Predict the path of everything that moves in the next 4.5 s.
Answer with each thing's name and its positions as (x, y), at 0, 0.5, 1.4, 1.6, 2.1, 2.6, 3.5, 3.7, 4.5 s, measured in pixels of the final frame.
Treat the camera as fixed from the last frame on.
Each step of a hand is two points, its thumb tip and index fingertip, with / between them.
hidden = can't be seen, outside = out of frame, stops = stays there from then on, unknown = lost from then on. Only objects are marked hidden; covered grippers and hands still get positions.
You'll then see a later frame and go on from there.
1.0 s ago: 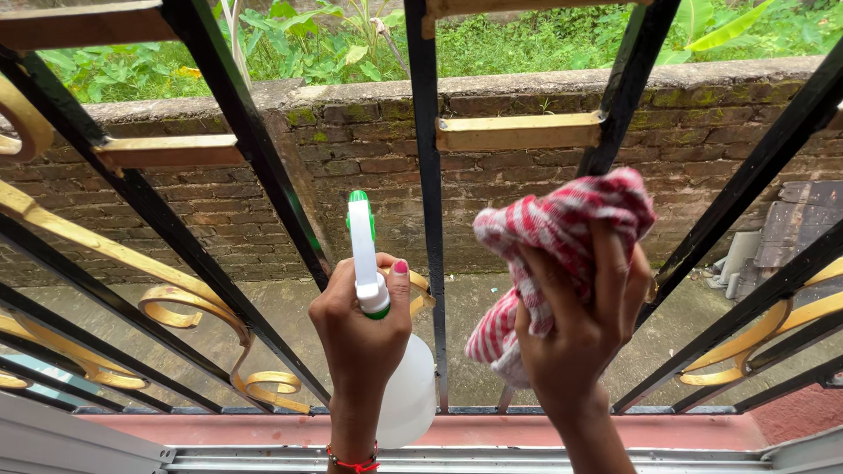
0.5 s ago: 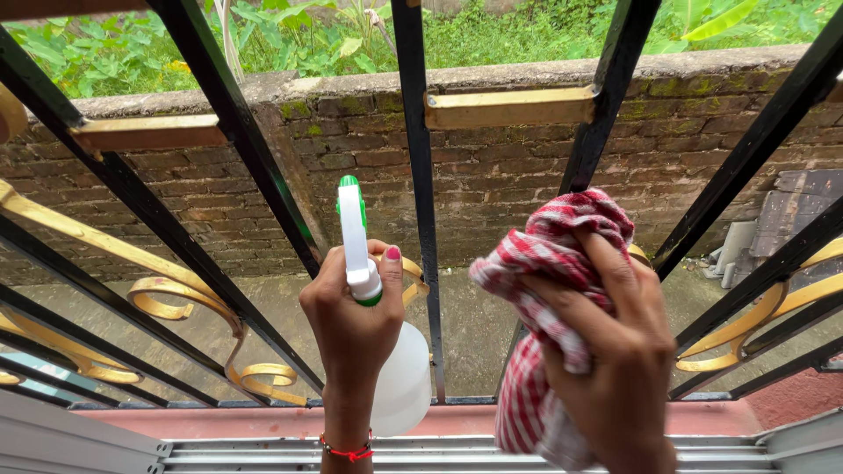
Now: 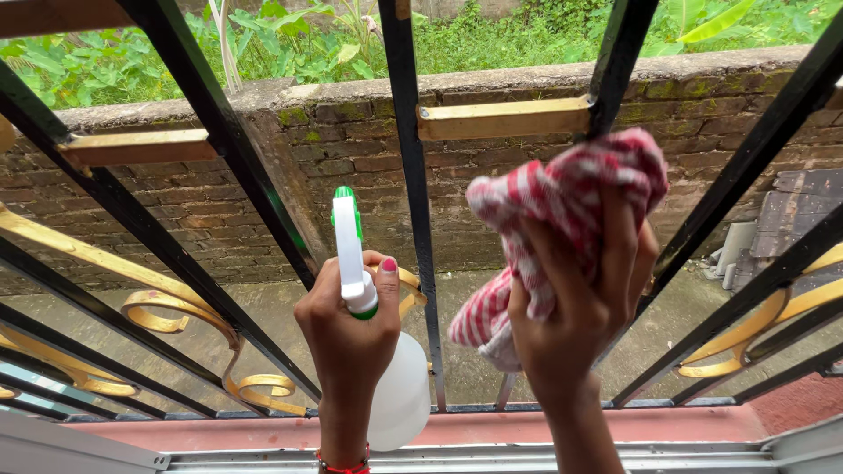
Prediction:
red and white checked cloth: (560, 230) (549, 289) (539, 304) (510, 309) (552, 287) (534, 288) (600, 299) (594, 296) (532, 325)
left hand: (389, 262)/(382, 269) (389, 261)/(382, 273) (389, 263)/(379, 278) (388, 265)/(376, 281) (388, 264)/(376, 281) (387, 266)/(374, 283) (388, 267)/(377, 284) (386, 266)/(377, 282) (395, 269)/(387, 273)
right hand: (527, 256)/(527, 220) (526, 309)/(529, 282) (514, 335)/(514, 294) (478, 359)/(481, 330) (518, 314)/(528, 276) (511, 315)/(521, 272) (572, 321)/(596, 267) (566, 326)/(584, 267) (490, 351)/(506, 315)

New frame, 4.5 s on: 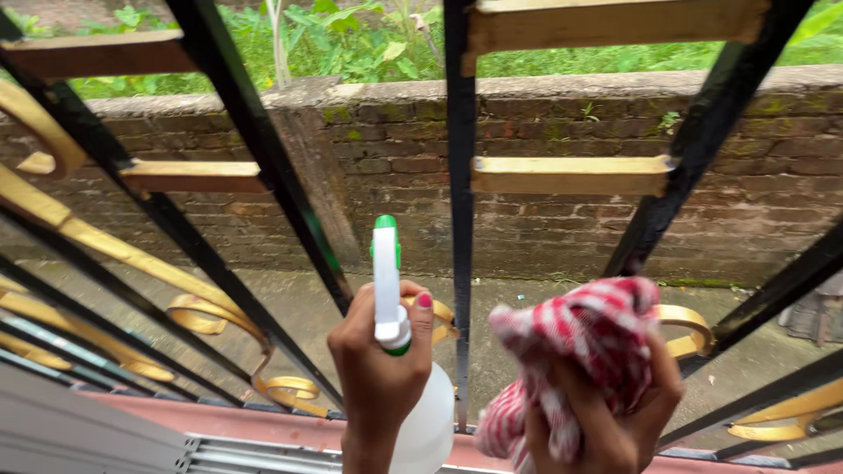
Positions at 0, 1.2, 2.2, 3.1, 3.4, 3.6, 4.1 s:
white spray bottle with green nozzle: (410, 369) (326, 391) (263, 410) (266, 396) (268, 392) (272, 389) (280, 388)
red and white checked cloth: (573, 355) (412, 255) (391, 325) (352, 342) (352, 287) (355, 334) (354, 313)
left hand: (423, 295)/(413, 300) (380, 353)/(371, 344) (295, 368)/(297, 389) (296, 354)/(296, 368) (296, 352)/(295, 369) (301, 353)/(299, 366) (310, 360)/(310, 380)
right hand: (527, 383)/(547, 346) (373, 310)/(381, 275) (379, 364)/(370, 316) (328, 367)/(331, 335) (322, 322)/(334, 296) (328, 365)/(333, 332) (326, 351)/(331, 321)

